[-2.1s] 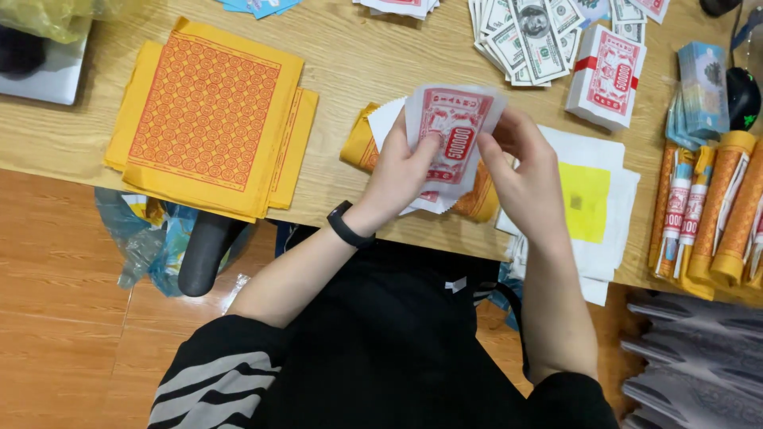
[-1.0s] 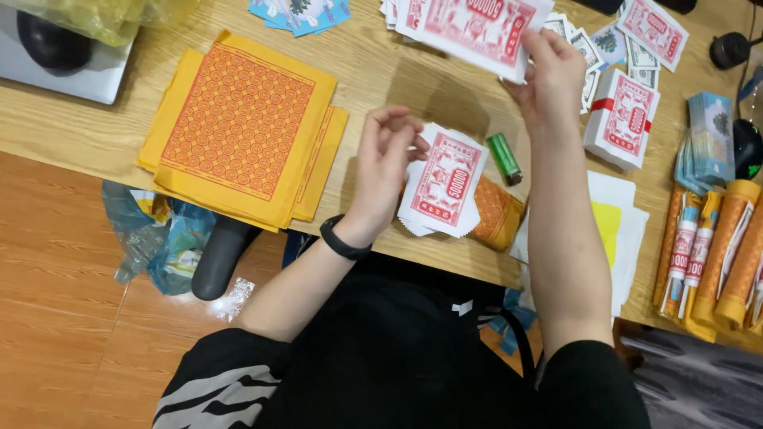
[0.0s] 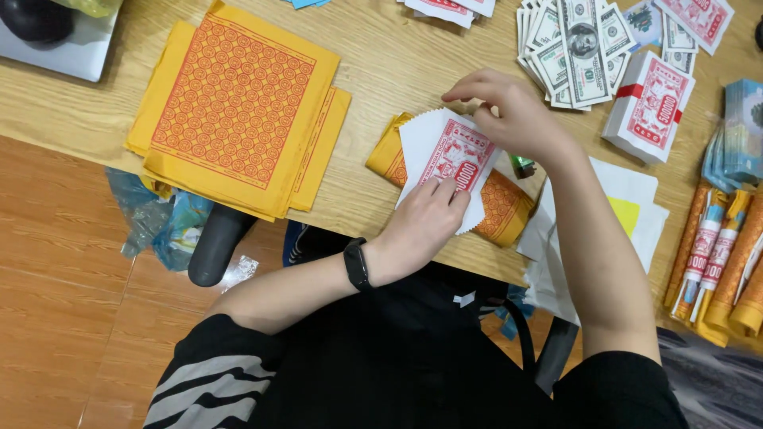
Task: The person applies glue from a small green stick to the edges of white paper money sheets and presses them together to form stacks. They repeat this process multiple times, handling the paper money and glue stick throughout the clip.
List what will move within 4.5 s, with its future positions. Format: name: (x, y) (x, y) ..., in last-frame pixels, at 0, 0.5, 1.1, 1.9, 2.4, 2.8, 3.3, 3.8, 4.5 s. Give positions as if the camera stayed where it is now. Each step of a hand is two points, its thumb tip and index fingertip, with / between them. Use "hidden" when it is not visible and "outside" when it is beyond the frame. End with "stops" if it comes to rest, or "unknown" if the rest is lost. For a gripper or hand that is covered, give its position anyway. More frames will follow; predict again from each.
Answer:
loose stack of red paper money: (451, 164) (448, 164) (445, 167) (439, 169) (441, 168) (440, 169) (442, 167) (442, 167) (427, 160)
right hand: (484, 109)/(446, 102) (472, 115)/(438, 111) (472, 133)/(450, 141) (453, 132)/(425, 116) (441, 136)/(434, 126) (443, 142)/(436, 129) (459, 157)/(446, 112) (463, 128)/(437, 108) (450, 138)/(432, 105)

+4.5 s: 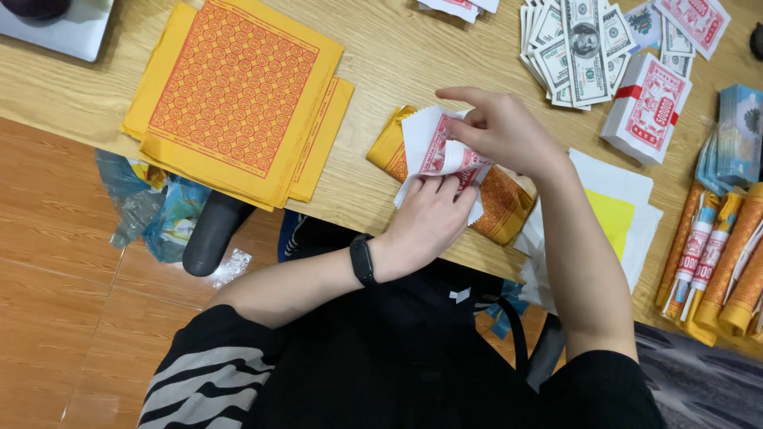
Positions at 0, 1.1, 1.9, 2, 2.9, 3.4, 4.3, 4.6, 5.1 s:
small bunch of red paper money: (455, 157) (450, 161) (504, 197) (520, 202) (511, 213) (507, 94) outside stops
loose stack of red paper money: (432, 153) (429, 142) (469, 175) (469, 175) (469, 175) (469, 175) (449, 140) (447, 141) (441, 146)
left hand: (462, 207)/(464, 200) (461, 207)/(467, 194) (477, 183)/(473, 136) (483, 220)/(499, 132) (497, 243)/(523, 229) (418, 104)/(417, 74) (457, 189)/(455, 193) (451, 183)/(451, 189) (451, 183)/(450, 187)
right hand: (454, 131)/(437, 98) (447, 149)/(440, 132) (510, 182)/(505, 114) (531, 190)/(527, 132) (523, 171)/(511, 149) (570, 83)/(562, 74) (496, 24)/(486, 16) (462, 106)/(439, 89) (463, 107)/(430, 100)

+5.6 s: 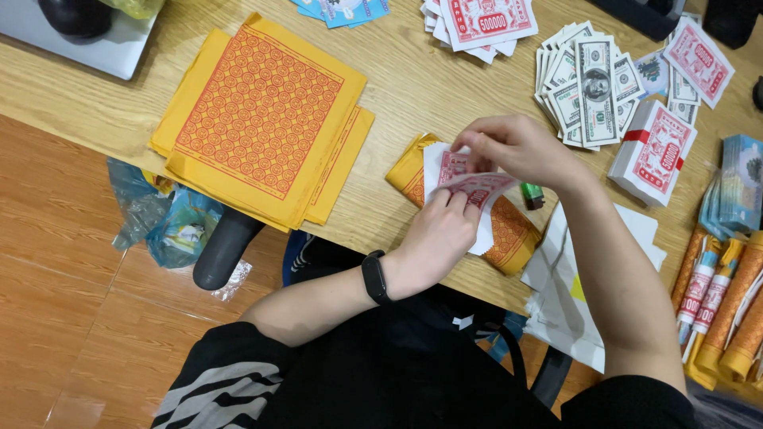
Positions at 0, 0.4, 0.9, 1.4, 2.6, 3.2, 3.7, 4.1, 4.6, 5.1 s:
small bunch of red paper money: (475, 188) (471, 188) (464, 188) (463, 188) (469, 183) (466, 190) (465, 192) (468, 180) (517, 223) (506, 206)
loose stack of red paper money: (451, 174) (445, 174) (446, 173) (444, 173) (445, 181) (441, 173) (440, 174) (441, 171) (468, 216) (468, 216)
left hand: (467, 219)/(466, 219) (467, 217)/(466, 219) (466, 219)/(467, 215) (472, 219)/(474, 213) (474, 225)/(469, 220) (473, 223)/(468, 221) (472, 223)/(469, 221) (473, 222)/(469, 218) (502, 273)/(531, 208) (494, 245)/(510, 211)
right hand: (466, 134)/(454, 149) (458, 158)/(445, 148) (457, 168)/(442, 151) (447, 171)/(454, 166) (461, 121)/(455, 127) (460, 165)/(445, 143) (449, 163)/(445, 153) (464, 197)/(456, 163) (534, 209)/(526, 182) (530, 199)/(525, 169)

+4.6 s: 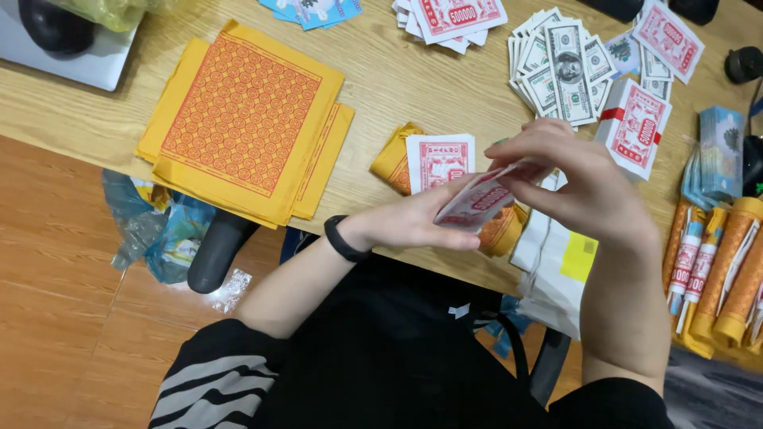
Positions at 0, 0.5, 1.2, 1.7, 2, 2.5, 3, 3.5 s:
small bunch of red paper money: (489, 194) (480, 181) (470, 171) (417, 116) (486, 21) (461, 12) stops
loose stack of red paper money: (441, 167) (441, 167) (441, 167) (441, 167) (441, 167) (444, 178) (466, 184) (481, 198)
left hand: (478, 244)/(504, 182) (473, 222)/(487, 189) (444, 181)/(455, 159) (402, 127)/(398, 106) (437, 157)/(450, 150) (433, 197)/(426, 200) (451, 159)/(446, 132) (458, 165)/(470, 166)
right hand: (504, 180)/(492, 154) (503, 174)/(496, 145) (507, 175)/(530, 149) (453, 159)/(453, 151) (501, 33)/(498, 42) (456, 125)/(461, 124) (498, 160)/(506, 150) (506, 170)/(514, 159)

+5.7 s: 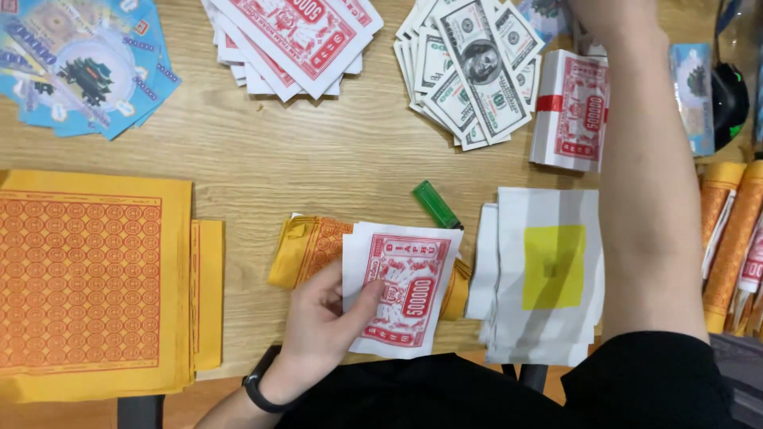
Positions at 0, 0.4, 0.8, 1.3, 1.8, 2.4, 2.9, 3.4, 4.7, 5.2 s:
loose stack of red paper money: (399, 290) (391, 281) (358, 345) (360, 356) (379, 380) (394, 353) (412, 337) (365, 207) (311, 81) (311, 81)
single red paper money note: hidden hidden (429, 274) (496, 302) (423, 326) (415, 282) (424, 267) (386, 128) hidden hidden
folded orange patterned paper packet: (334, 256) (334, 256) (334, 256) (334, 256) (334, 256) (334, 256) (334, 256) (334, 256) (372, 270) (335, 273)
left hand: (380, 286)/(383, 276) (355, 274)/(368, 263) (341, 324)/(381, 289) (321, 335)/(355, 295) (364, 375)/(401, 345) (363, 342)/(365, 312) (370, 338)/(378, 321) (273, 314)/(260, 266) (384, 314)/(397, 305) (339, 299)/(360, 280)

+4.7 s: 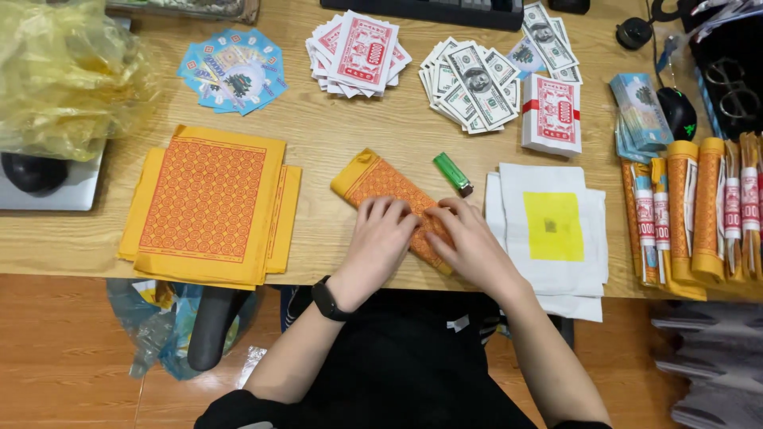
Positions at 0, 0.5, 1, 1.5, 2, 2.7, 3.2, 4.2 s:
folded orange patterned paper packet: (397, 209) (372, 203) (370, 202) stops
left hand: (407, 233)/(416, 225) (372, 216)/(389, 200) (370, 216)/(389, 202) (408, 227)/(415, 219) stops
right hand: (429, 237)/(426, 212) (383, 256)/(389, 225) (391, 262)/(392, 234) (399, 260)/(397, 238) stops

